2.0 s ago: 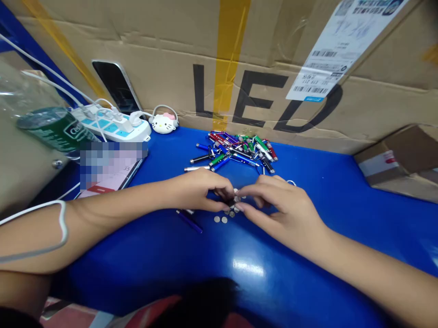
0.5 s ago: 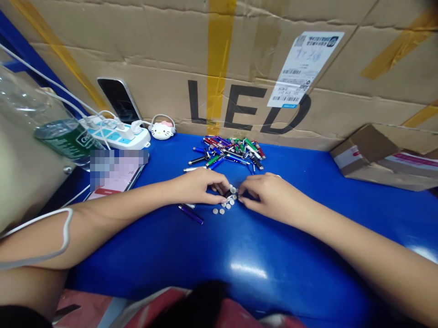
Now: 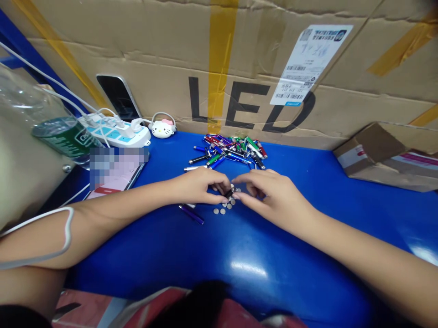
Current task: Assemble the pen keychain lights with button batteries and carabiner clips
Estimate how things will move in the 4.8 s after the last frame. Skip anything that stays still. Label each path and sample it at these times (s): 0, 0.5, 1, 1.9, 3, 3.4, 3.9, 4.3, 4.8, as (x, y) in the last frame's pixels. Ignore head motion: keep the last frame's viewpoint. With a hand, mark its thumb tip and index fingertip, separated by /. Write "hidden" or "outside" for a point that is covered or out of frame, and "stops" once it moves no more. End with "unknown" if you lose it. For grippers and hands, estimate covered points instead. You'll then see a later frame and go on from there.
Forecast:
right hand: (236, 194)/(234, 187) (240, 203)/(233, 201) (243, 191)/(239, 188) (236, 190)/(239, 194) (241, 196)/(238, 195) (240, 194)/(237, 194) (238, 191)/(234, 188) (244, 191)/(232, 185) (253, 186)/(242, 178)

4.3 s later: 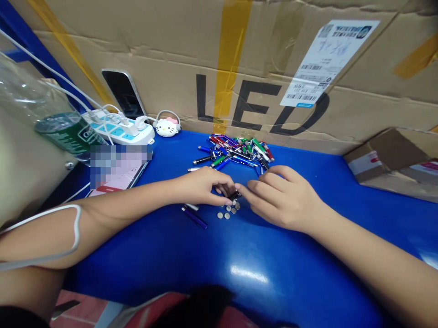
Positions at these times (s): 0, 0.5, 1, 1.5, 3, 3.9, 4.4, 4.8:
black pen light: (231, 195) (232, 193) (232, 193) (236, 189) (232, 178) (239, 196) (232, 196) (231, 196)
silver end cap: hidden hidden (267, 189) (250, 183) (248, 180) (254, 194) (244, 195) (242, 194)
left hand: (230, 204)/(232, 198) (230, 201)/(235, 194) (231, 203)/(235, 195) (232, 197)/(241, 193) (234, 157)/(236, 170) (243, 205)/(241, 204) (241, 204)/(243, 203) (239, 203)/(243, 199)
right hand: (252, 196)/(239, 190) (262, 192)/(250, 183) (270, 188)/(266, 190) (255, 185)/(252, 185) (253, 182)/(258, 189) (262, 196)/(259, 194) (278, 199)/(273, 196) (280, 207)/(287, 210)

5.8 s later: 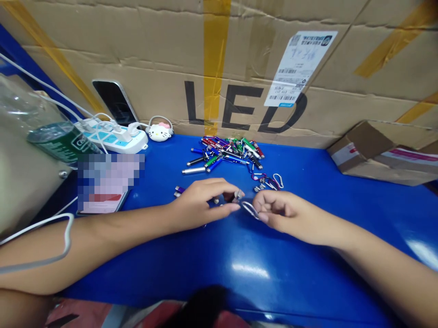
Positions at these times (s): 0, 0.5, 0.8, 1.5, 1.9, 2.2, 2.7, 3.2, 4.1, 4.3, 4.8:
black pen light: (229, 196) (223, 195) (223, 196) (225, 198) (227, 205) (227, 206) (229, 208) (228, 205) (222, 198) (222, 198) (209, 163)
silver carabiner clip: (250, 210) (240, 201) (241, 200) (272, 201) stops
black carabiner clip: hidden hidden hidden (275, 182) (256, 189) (243, 192) (241, 195) (243, 194) (241, 193) (241, 193) (215, 161)
silver end cap: (239, 194) (231, 192) (232, 192) (235, 193) (242, 200) (242, 201) (243, 204) (242, 200) (234, 192) (234, 191) hidden
left hand: (238, 207)/(242, 198) (235, 201)/(227, 206) (237, 202)/(227, 208) (238, 205)/(240, 203) (240, 208)/(243, 212) (240, 209)/(242, 214) (241, 210)/(244, 214) (241, 207)/(241, 211) (235, 197)/(234, 203) (234, 195)/(233, 203) (219, 165)/(221, 160)
right hand: (257, 214)/(262, 217) (240, 208)/(246, 210) (242, 204)/(247, 205) (274, 185)/(276, 187) (259, 189)/(261, 195) (247, 191)/(247, 195) (248, 201)/(251, 200) (249, 199)/(253, 199) (248, 201)/(253, 202) (247, 200)/(253, 201) (252, 191)/(247, 188)

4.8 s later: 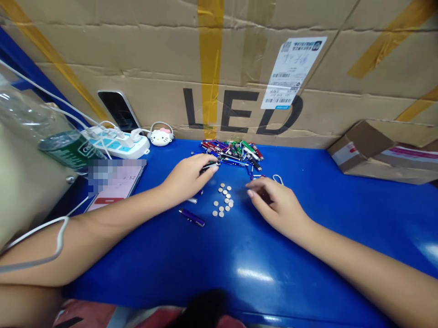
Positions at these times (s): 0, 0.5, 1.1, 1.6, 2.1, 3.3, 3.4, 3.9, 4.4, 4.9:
black pen light: (207, 166) hidden hidden (193, 160) stops
silver pen light: (194, 173) (194, 173) (200, 173) (230, 195) (227, 200) (231, 206) (231, 206) (229, 199) (227, 194) (232, 199)
silver button battery: hidden hidden (228, 207) (240, 197) (236, 202) (239, 206) (239, 208) hidden hidden hidden
silver button battery: hidden hidden hidden hidden hidden (250, 190) (245, 199) (237, 200) (233, 194) (237, 199)
left hand: (218, 168)/(220, 163) (197, 158)/(204, 151) (202, 176)/(199, 176) (233, 206)/(236, 199) (234, 211)/(240, 204) (235, 212)/(239, 208) (236, 214)/(240, 210) (235, 208)/(238, 203) (231, 201)/(234, 195) (235, 207)/(238, 200)
right hand: (250, 192)/(246, 189) (236, 214)/(228, 208) (231, 218)/(226, 210) (243, 200)/(239, 196) (243, 204)/(235, 201) (251, 194)/(248, 191) (249, 202)/(246, 197) (247, 201)/(242, 192) (235, 209)/(234, 204) (245, 196)/(246, 200)

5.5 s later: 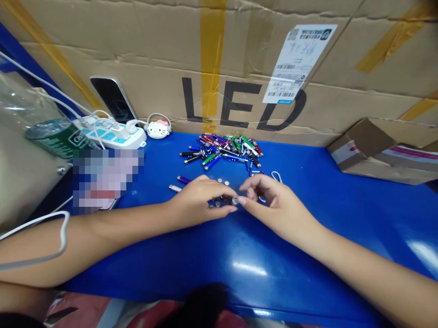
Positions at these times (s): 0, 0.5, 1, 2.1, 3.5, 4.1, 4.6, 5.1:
silver pen light: (229, 200) (226, 194) (224, 192) (225, 195) (226, 195) (227, 197) (229, 194) (232, 201)
silver end cap: hidden hidden hidden (241, 193) (239, 193) (237, 199) (238, 194) (239, 202)
left hand: (234, 208)/(237, 202) (232, 201)/(233, 195) (232, 199)/(233, 194) (233, 204)/(235, 197) (232, 201)/(239, 195) (228, 199)/(235, 199) (230, 192)/(233, 201) (232, 206)/(241, 201)
right hand: (240, 196)/(241, 193) (244, 195)/(238, 184) (237, 192)/(234, 191) (246, 197)/(245, 188) (246, 194)/(243, 194) (240, 200)/(244, 208) (245, 197)/(246, 204) (241, 198)/(247, 210)

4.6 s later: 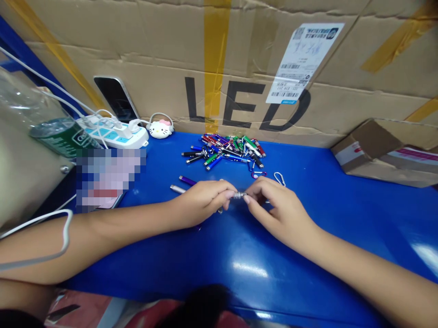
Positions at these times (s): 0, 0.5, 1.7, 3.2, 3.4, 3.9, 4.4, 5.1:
silver pen light: (232, 195) (235, 202) (228, 195) (224, 180) (207, 163) (200, 165) stops
blue pen light: (187, 180) (187, 180) (187, 180) (187, 180) (187, 180) (187, 180) (201, 186) (226, 196)
silver carabiner clip: hidden hidden (249, 203) (241, 181) (215, 166) stops
silver end cap: (240, 195) (242, 203) (237, 197) (229, 178) (224, 175) (215, 169) (206, 164) (206, 164)
silver button battery: hidden hidden hidden hidden hidden (226, 197) (231, 200) (238, 198)
left hand: (232, 192)/(235, 201) (234, 207)/(244, 202) (234, 202)/(238, 195) (232, 181)/(227, 187) (213, 166)/(213, 164) (195, 180)/(198, 183) unknown
right hand: (247, 198)/(248, 205) (244, 199)/(249, 211) (253, 209)/(255, 210) (245, 191)/(246, 187) (248, 187)/(247, 179) (235, 209)/(226, 200) (232, 202)/(229, 198) (239, 203)/(234, 196)

